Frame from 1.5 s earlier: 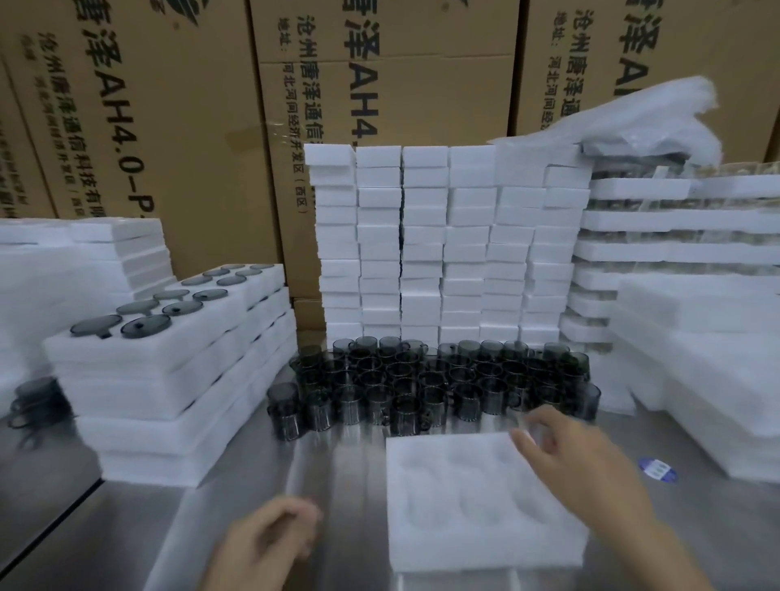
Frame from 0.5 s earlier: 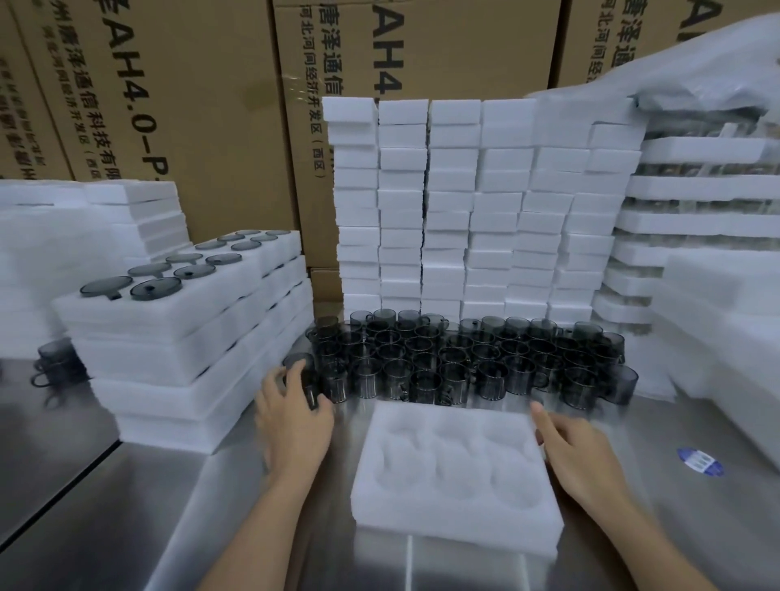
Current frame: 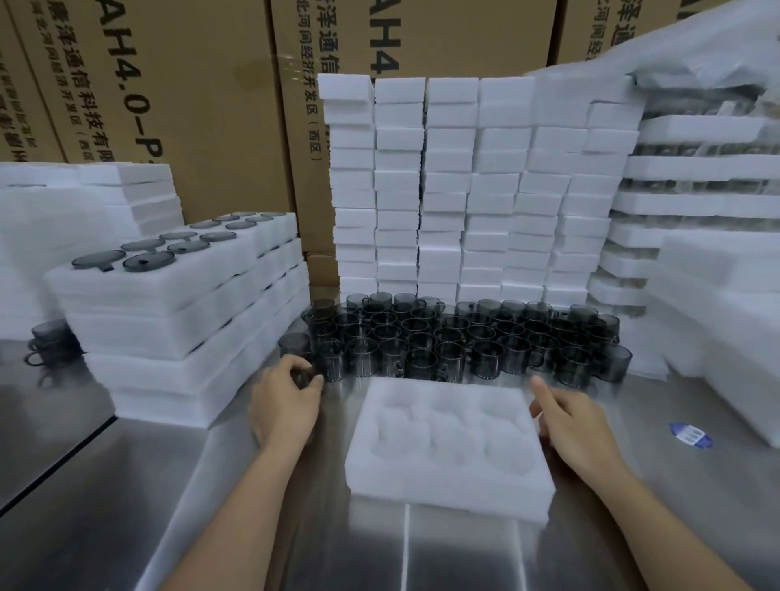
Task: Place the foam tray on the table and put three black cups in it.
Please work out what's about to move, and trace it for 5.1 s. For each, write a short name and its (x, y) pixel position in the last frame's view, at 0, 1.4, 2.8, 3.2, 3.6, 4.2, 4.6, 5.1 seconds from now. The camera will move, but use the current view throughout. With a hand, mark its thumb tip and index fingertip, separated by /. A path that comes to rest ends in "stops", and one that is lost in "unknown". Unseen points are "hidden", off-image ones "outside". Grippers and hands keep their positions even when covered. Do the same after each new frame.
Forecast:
white foam tray with six holes: (448, 447) (463, 456) stops
black glass cup: (299, 377) (444, 380) (466, 387) (462, 392) (451, 398) (454, 398) (454, 391) (471, 402)
left hand: (317, 374)/(310, 368) (433, 363)/(430, 351) (449, 394)/(466, 391) (459, 422)/(452, 358) (452, 421)/(449, 363) (450, 422)/(446, 365) (450, 418)/(444, 354) (454, 420)/(453, 375)
right hand: (533, 377)/(531, 421) (466, 426)/(466, 361) (499, 372)/(489, 404) (495, 378)/(483, 400) (465, 424)/(458, 362) (459, 425)/(457, 363) (468, 400)/(462, 381) (467, 399)/(470, 370)

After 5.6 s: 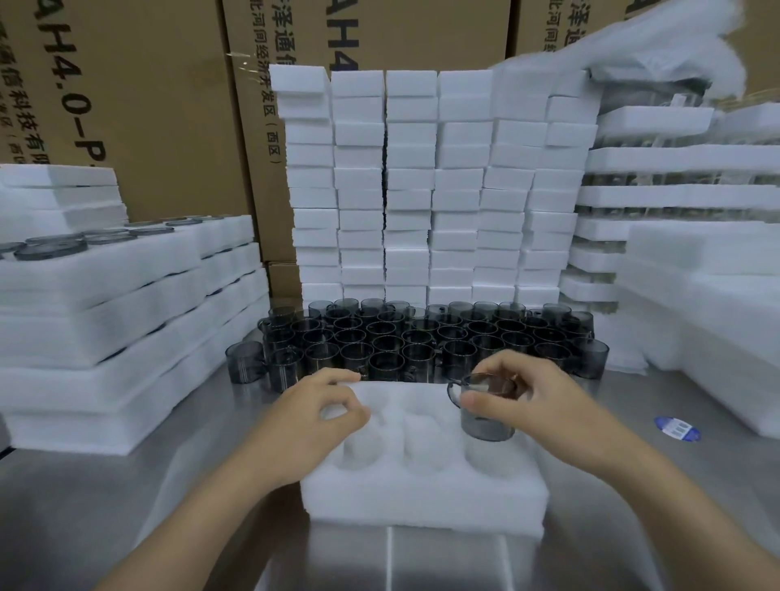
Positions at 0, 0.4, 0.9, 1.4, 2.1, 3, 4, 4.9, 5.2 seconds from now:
black glass cup: (486, 408) (488, 433) (488, 428) (485, 434) (482, 440) stops
black glass cup: (284, 368) (284, 368) (284, 368) (284, 368) (278, 372) (397, 405) (393, 417) (407, 355) (423, 412)
left hand: (368, 408)/(361, 430) (364, 403)/(351, 431) (364, 404)/(352, 430) (364, 404)/(354, 428) (299, 386)/(294, 351) (420, 420)/(405, 362) (372, 360)/(409, 367) (415, 408)/(399, 333) (427, 438)/(421, 363)
right hand: (460, 397)/(473, 381) (464, 422)/(477, 403) (457, 436)/(482, 407) (453, 442)/(473, 408) (451, 428)/(475, 422) (422, 446)/(423, 358) (418, 444)/(432, 430) (455, 354)/(452, 391) (453, 373)/(478, 419)

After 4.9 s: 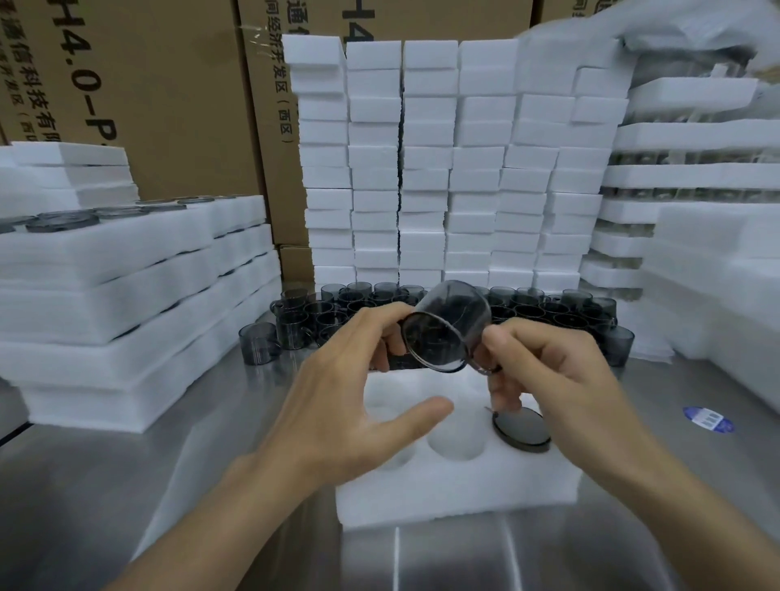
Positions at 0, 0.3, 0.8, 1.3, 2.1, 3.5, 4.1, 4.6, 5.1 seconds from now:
black glass cup: (446, 327) (457, 389) (450, 373) (450, 386) (446, 372) (452, 349) (492, 367) stops
left hand: (440, 390)/(423, 310) (451, 422)/(445, 343) (439, 417)/(432, 336) (443, 433)/(441, 335) (426, 409)/(433, 339) (408, 352)/(402, 330) (387, 375)/(387, 376) (388, 376)/(390, 381) (388, 376)/(390, 382)
right hand: (484, 333)/(479, 373) (480, 354)/(506, 403) (472, 437)/(446, 370) (457, 420)/(457, 354) (452, 421)/(450, 356) (489, 348)/(483, 356) (510, 378)/(537, 399) (515, 359)/(535, 384) (479, 381)/(485, 354)

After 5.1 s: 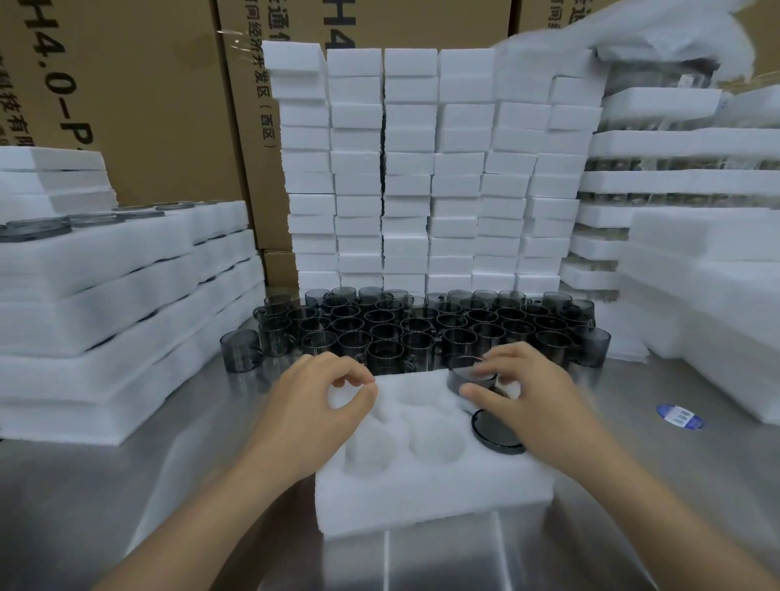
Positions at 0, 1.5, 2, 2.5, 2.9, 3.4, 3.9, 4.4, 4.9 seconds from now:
black glass cup: (241, 350) (253, 342) (259, 355) (369, 351) (408, 405) (408, 410) (417, 401) (421, 381) (392, 399)
left hand: (369, 381)/(372, 388) (269, 337)/(245, 331) (277, 353)/(237, 340) (392, 369)/(366, 314) (422, 429)/(413, 360) (419, 440)/(420, 399) (414, 430)/(414, 370) (402, 393)/(402, 336) (374, 356)/(407, 346)
right hand: (459, 385)/(465, 358) (459, 383)/(467, 357) (458, 383)/(464, 360) (446, 387)/(448, 343) (419, 444)/(408, 370) (426, 436)/(411, 359) (433, 433)/(412, 355) (438, 405)/(441, 353) (418, 417)/(408, 352)

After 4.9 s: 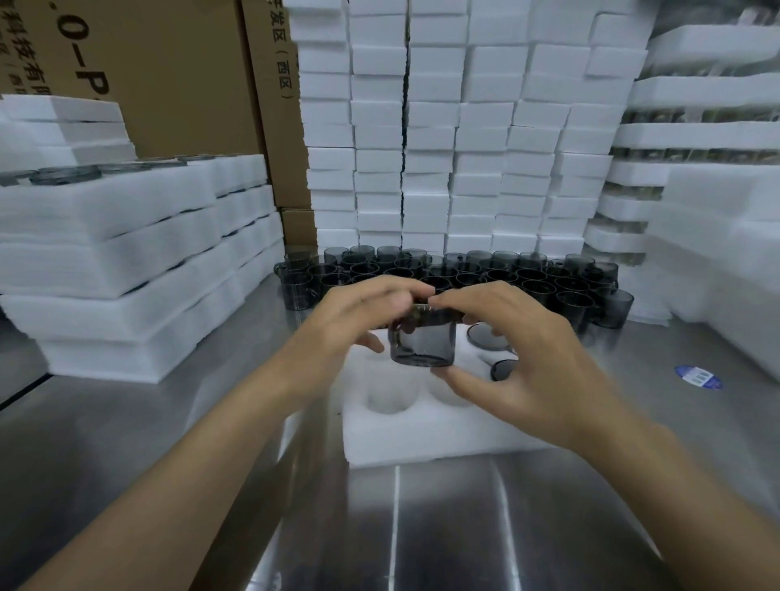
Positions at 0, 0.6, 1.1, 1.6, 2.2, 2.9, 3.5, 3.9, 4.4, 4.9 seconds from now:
black glass cup: (423, 335) (417, 330) (436, 315) (438, 330) (475, 312) (454, 376) (457, 376) (454, 377) (456, 383) (453, 385)
left hand: (400, 301)/(431, 295) (433, 363)/(441, 301) (437, 366)/(428, 287) (434, 352)/(419, 300) (373, 334)/(389, 321) (383, 340)/(398, 330) (385, 341)/(400, 334) (384, 341)/(398, 334) (385, 341)/(398, 335) (370, 328)/(382, 329)
right hand: (442, 362)/(434, 299) (446, 363)/(447, 290) (451, 350)/(456, 286) (440, 366)/(446, 292) (472, 346)/(483, 294) (438, 384)/(437, 369) (446, 394)/(435, 347) (441, 390)/(427, 361) (435, 394)/(427, 363) (439, 393)/(447, 369)

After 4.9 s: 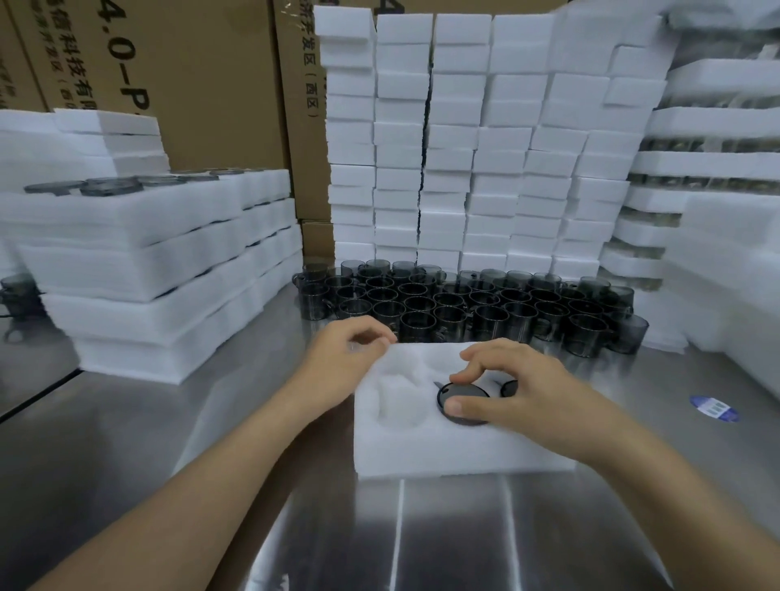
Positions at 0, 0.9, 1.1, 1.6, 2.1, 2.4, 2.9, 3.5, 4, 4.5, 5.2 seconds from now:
black glass cup: (353, 314) (334, 323) (370, 306) (454, 370) (458, 376) (466, 359) (458, 379) (459, 352) (440, 359) (444, 355) (443, 345)
left hand: (384, 341)/(395, 343) (358, 329)/(328, 297) (394, 318)/(364, 268) (463, 398)/(476, 324) (466, 394)/(480, 326) (457, 360)/(448, 298) (442, 416)/(472, 332) (457, 391)/(453, 322) (420, 348)/(427, 317) (429, 386)/(446, 338) (437, 381)/(439, 333)
right hand: (449, 409)/(457, 386) (450, 389)/(456, 381) (453, 385)/(452, 342) (441, 405)/(451, 335) (441, 401)/(460, 345) (479, 389)/(475, 299) (454, 415)/(433, 327) (469, 362)/(458, 306) (428, 401)/(436, 316) (443, 395)/(455, 347) (447, 382)/(461, 326)

